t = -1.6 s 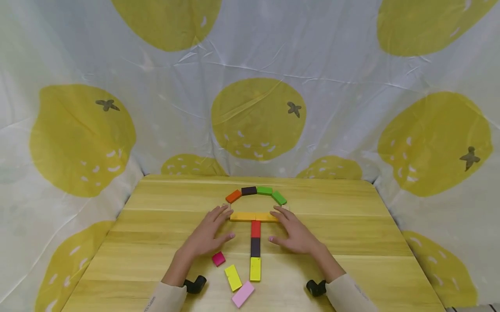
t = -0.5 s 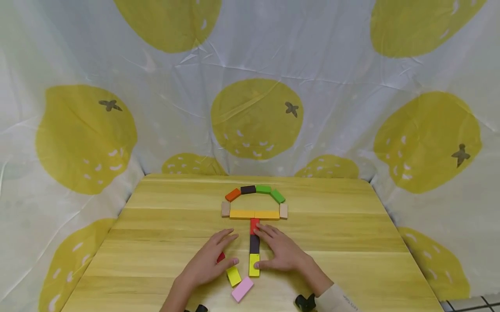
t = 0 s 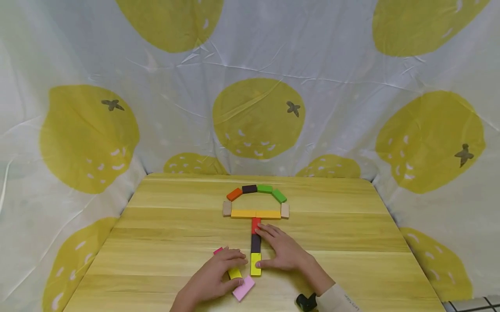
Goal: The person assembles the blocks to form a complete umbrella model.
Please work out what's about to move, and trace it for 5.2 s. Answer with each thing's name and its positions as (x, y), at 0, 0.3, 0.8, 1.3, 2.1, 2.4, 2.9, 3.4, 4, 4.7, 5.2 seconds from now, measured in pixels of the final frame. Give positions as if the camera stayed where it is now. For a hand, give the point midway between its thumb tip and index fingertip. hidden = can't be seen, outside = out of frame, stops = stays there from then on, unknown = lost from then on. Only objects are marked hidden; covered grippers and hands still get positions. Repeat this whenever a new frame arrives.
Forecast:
left hand: (240, 273) (244, 280) stops

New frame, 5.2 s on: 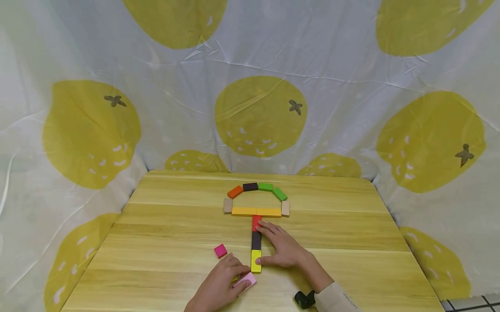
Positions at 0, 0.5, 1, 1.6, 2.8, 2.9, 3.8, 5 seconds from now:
left hand: (246, 278) (231, 274) (226, 274) (229, 280) (230, 283) (230, 283) (230, 284) (216, 249)

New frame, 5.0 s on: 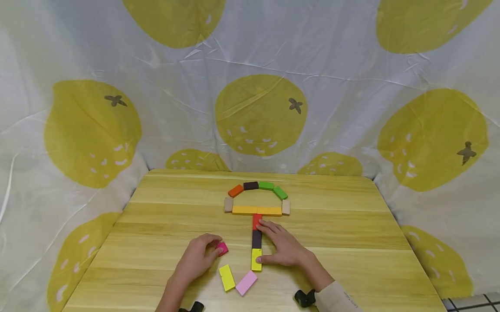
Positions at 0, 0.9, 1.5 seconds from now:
small magenta square block: (222, 248) (223, 256) (224, 258)

